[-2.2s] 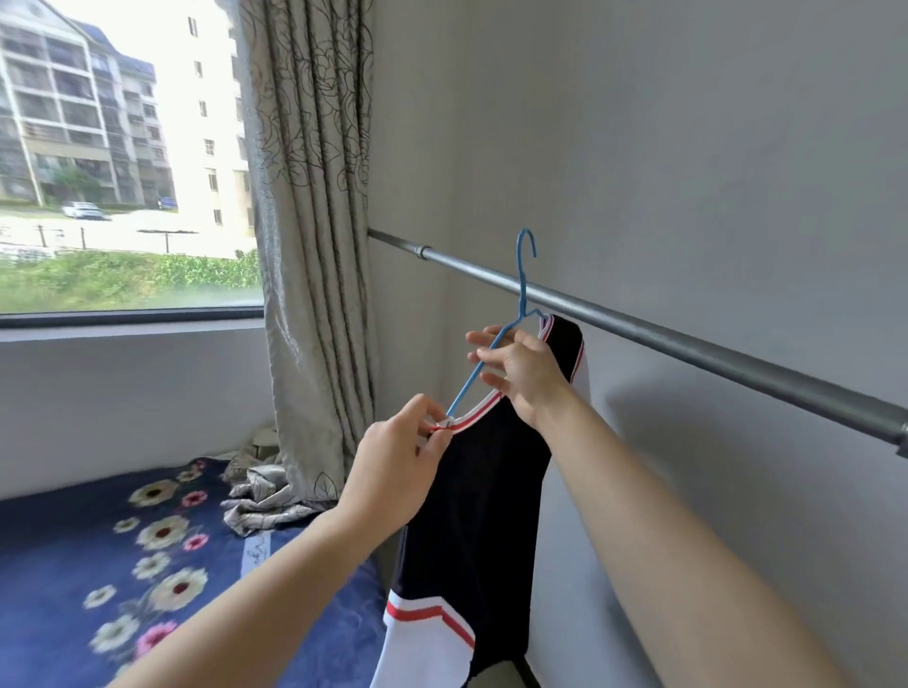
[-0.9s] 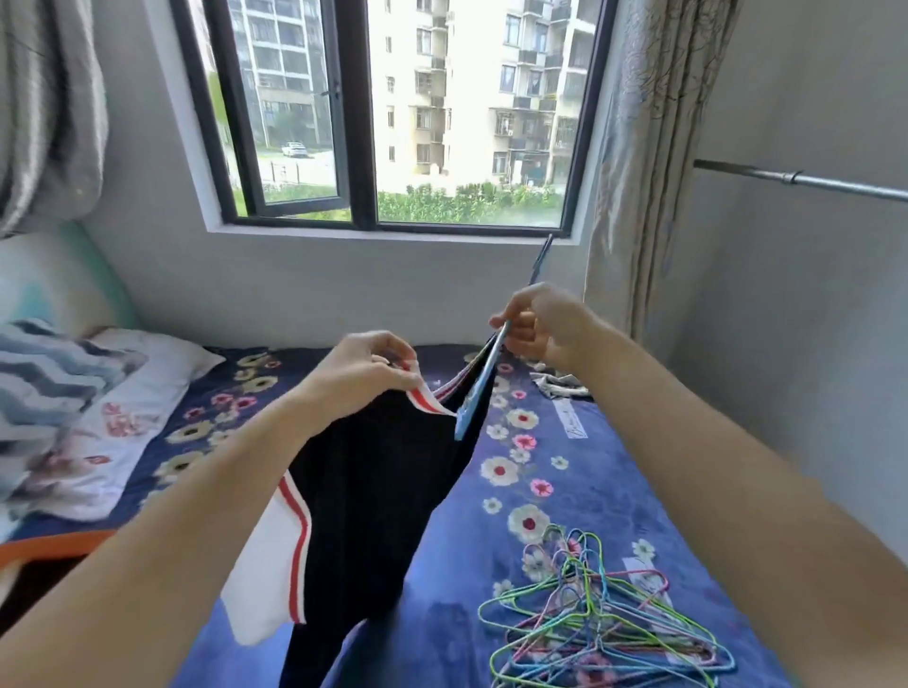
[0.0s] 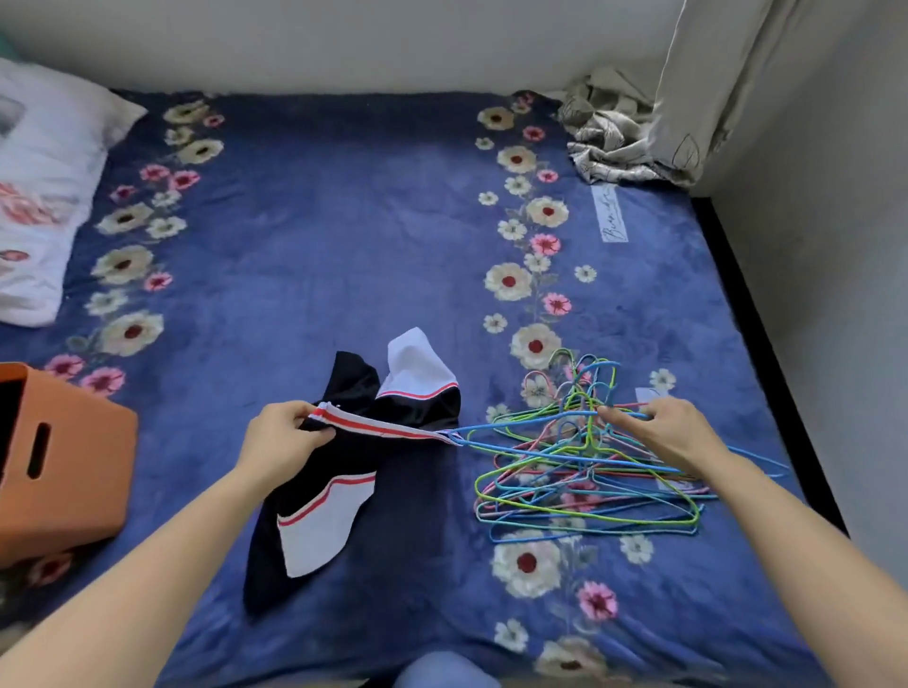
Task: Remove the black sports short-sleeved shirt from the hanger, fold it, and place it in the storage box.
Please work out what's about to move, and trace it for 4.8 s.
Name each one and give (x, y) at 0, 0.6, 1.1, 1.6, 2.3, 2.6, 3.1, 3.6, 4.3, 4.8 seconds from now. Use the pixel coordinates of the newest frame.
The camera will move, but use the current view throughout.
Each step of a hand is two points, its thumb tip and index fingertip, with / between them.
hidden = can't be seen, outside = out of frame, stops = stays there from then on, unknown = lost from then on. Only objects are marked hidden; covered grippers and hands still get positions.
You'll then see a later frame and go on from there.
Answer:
black sports short-sleeved shirt: (348, 475) (370, 449) (274, 476) (50, 412) (215, 186) (206, 142) (280, 367) (317, 415) (310, 434) (326, 436)
blue clothes hanger: (617, 440) (590, 466) (586, 473) stops
left hand: (329, 429)/(328, 424) (379, 419)/(386, 418) (225, 458)/(251, 422) outside outside outside (117, 491)/(124, 439) (235, 626)/(241, 547) (311, 584)/(310, 578) (434, 536)/(432, 500)
right hand: (596, 408)/(660, 436) (529, 435)/(552, 418) (413, 372)/(416, 388) (234, 315)/(285, 299) (431, 76)/(421, 71) (469, 94)/(441, 43) (454, 449)/(442, 415) (386, 595)/(393, 574) (460, 534)/(462, 527) (529, 511)/(533, 515)

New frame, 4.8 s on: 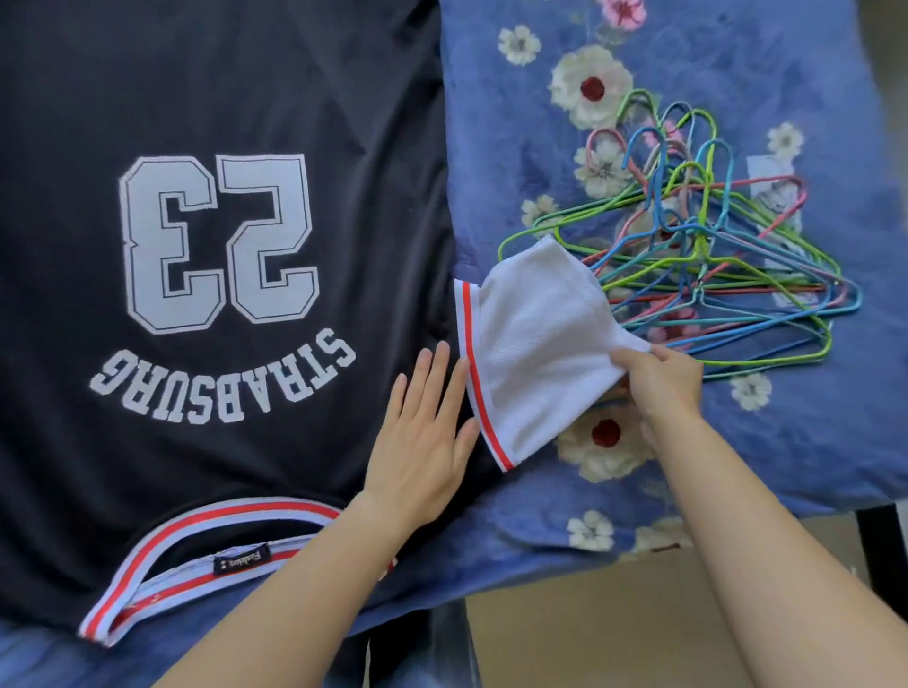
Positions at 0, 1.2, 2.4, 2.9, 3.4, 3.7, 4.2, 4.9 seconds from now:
black sports short-sleeved shirt: (227, 262) (213, 259) (146, 255) (168, 255) (181, 254) (207, 258) (196, 254) (150, 333)
left hand: (469, 416)/(454, 358) (325, 439)/(346, 409) outside (20, 555)/(42, 527) (88, 530)/(87, 439) outside/(79, 516) (24, 513)/(50, 527) outside
right hand: (614, 357)/(620, 363) (395, 391)/(392, 335) (131, 447)/(87, 393) (152, 409)/(153, 380) (190, 459)/(169, 387) (417, 552)/(367, 460) (398, 427)/(349, 429) (408, 350)/(410, 341)

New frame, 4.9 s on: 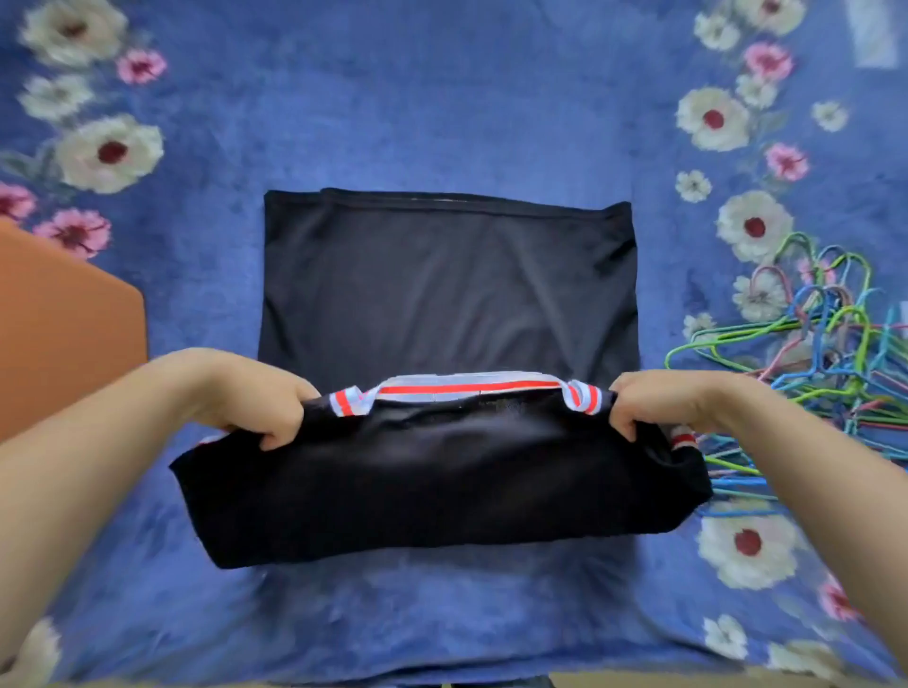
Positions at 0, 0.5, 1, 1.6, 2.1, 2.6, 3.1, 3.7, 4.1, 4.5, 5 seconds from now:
black sports short-sleeved shirt: (447, 397) (452, 321) (451, 310) (444, 310) (444, 314) (414, 355) (421, 406) (415, 400) (363, 373) (333, 393) (333, 406)
left hand: (262, 449)/(309, 455) (320, 220)/(312, 183) (290, 185)/(278, 176) (380, 349)/(356, 309) (281, 384)/(275, 389) (201, 416)/(193, 403) (226, 507)/(208, 492) (465, 460)/(469, 410) (238, 393)/(283, 379) (242, 454)/(252, 439) (236, 440)/(237, 425)
right hand: (627, 441)/(622, 432) (587, 222)/(603, 207) (613, 216)/(621, 211) (654, 329)/(651, 341) (618, 420)/(643, 407) (617, 472)/(623, 454) (589, 515)/(596, 509) (574, 426)/(562, 411) (294, 414)/(320, 326) (353, 445)/(338, 439) (261, 322)/(269, 274)

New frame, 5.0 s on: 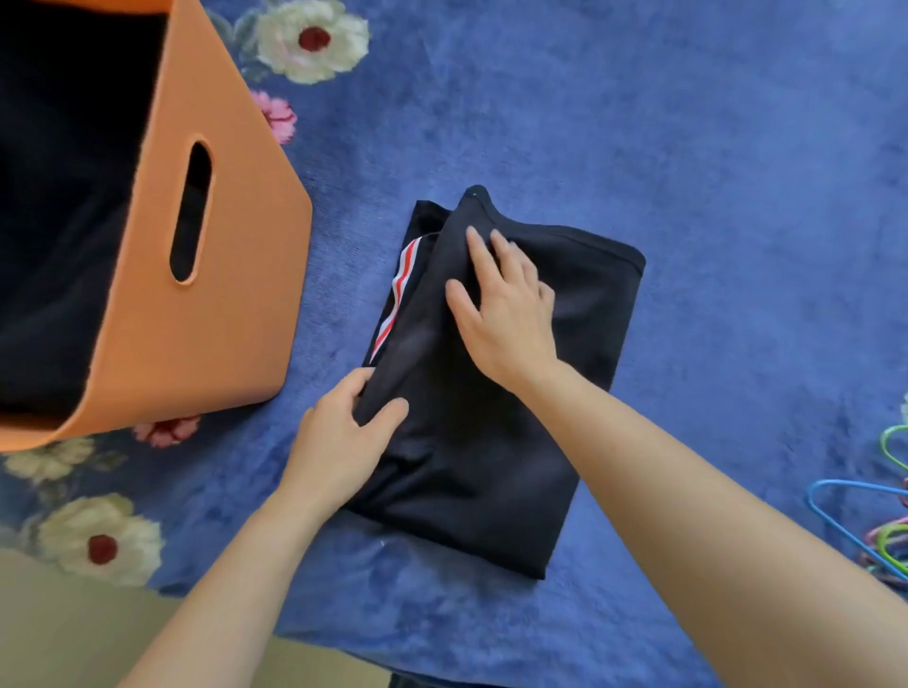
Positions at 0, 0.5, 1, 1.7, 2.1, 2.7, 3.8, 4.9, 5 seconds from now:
black sports short-sleeved shirt: (490, 390) (487, 380) (481, 374) (497, 428) (522, 476) (537, 377) (515, 373) outside outside
left hand: (398, 403)/(400, 387) (456, 348)/(471, 292) (404, 371)/(401, 311) (350, 518)/(350, 428) (360, 565)/(412, 584) (426, 351)/(446, 334) (456, 350)/(419, 294) unknown
right hand: (453, 278)/(471, 225) (514, 338)/(543, 282) (497, 458)/(501, 397) (582, 570)/(586, 516) (714, 610)/(625, 559) (661, 371)/(634, 363) (590, 362)/(614, 326) unknown

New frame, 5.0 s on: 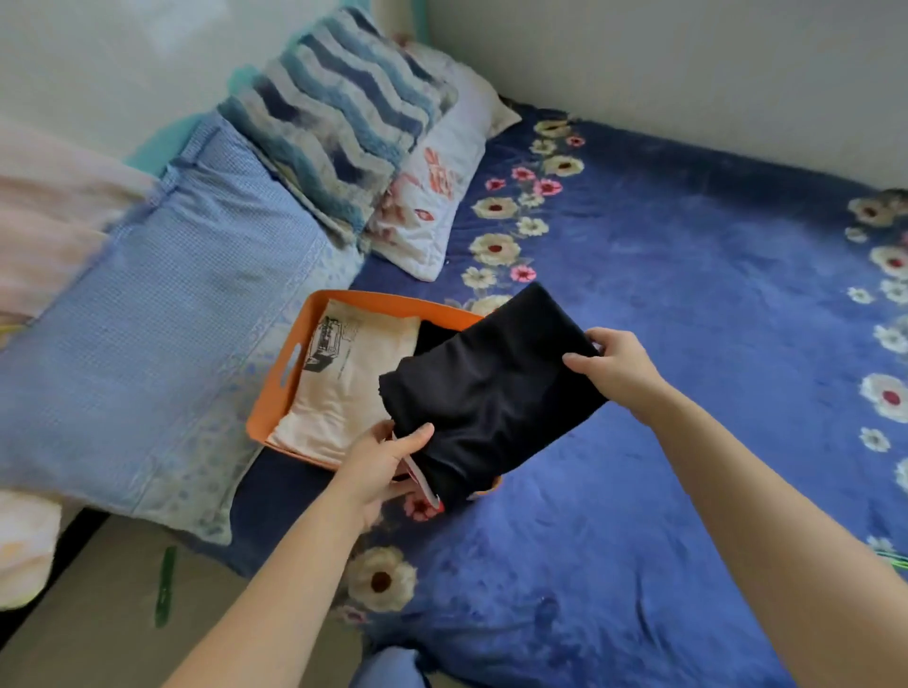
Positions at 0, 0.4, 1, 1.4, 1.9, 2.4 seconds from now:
black sports short-sleeved shirt: (490, 394) (439, 387) (447, 391) (445, 393) (439, 385) (442, 398)
left hand: (433, 430)/(427, 428) (414, 446)/(423, 461) (479, 437)/(406, 404) (477, 428)/(412, 400) (434, 456)/(439, 442) (388, 498)/(403, 473)
right hand: (568, 360)/(565, 356) (475, 319)/(473, 303) (454, 387)/(445, 330) (452, 390)/(443, 333) (474, 438)/(473, 443) (487, 492)/(471, 473)

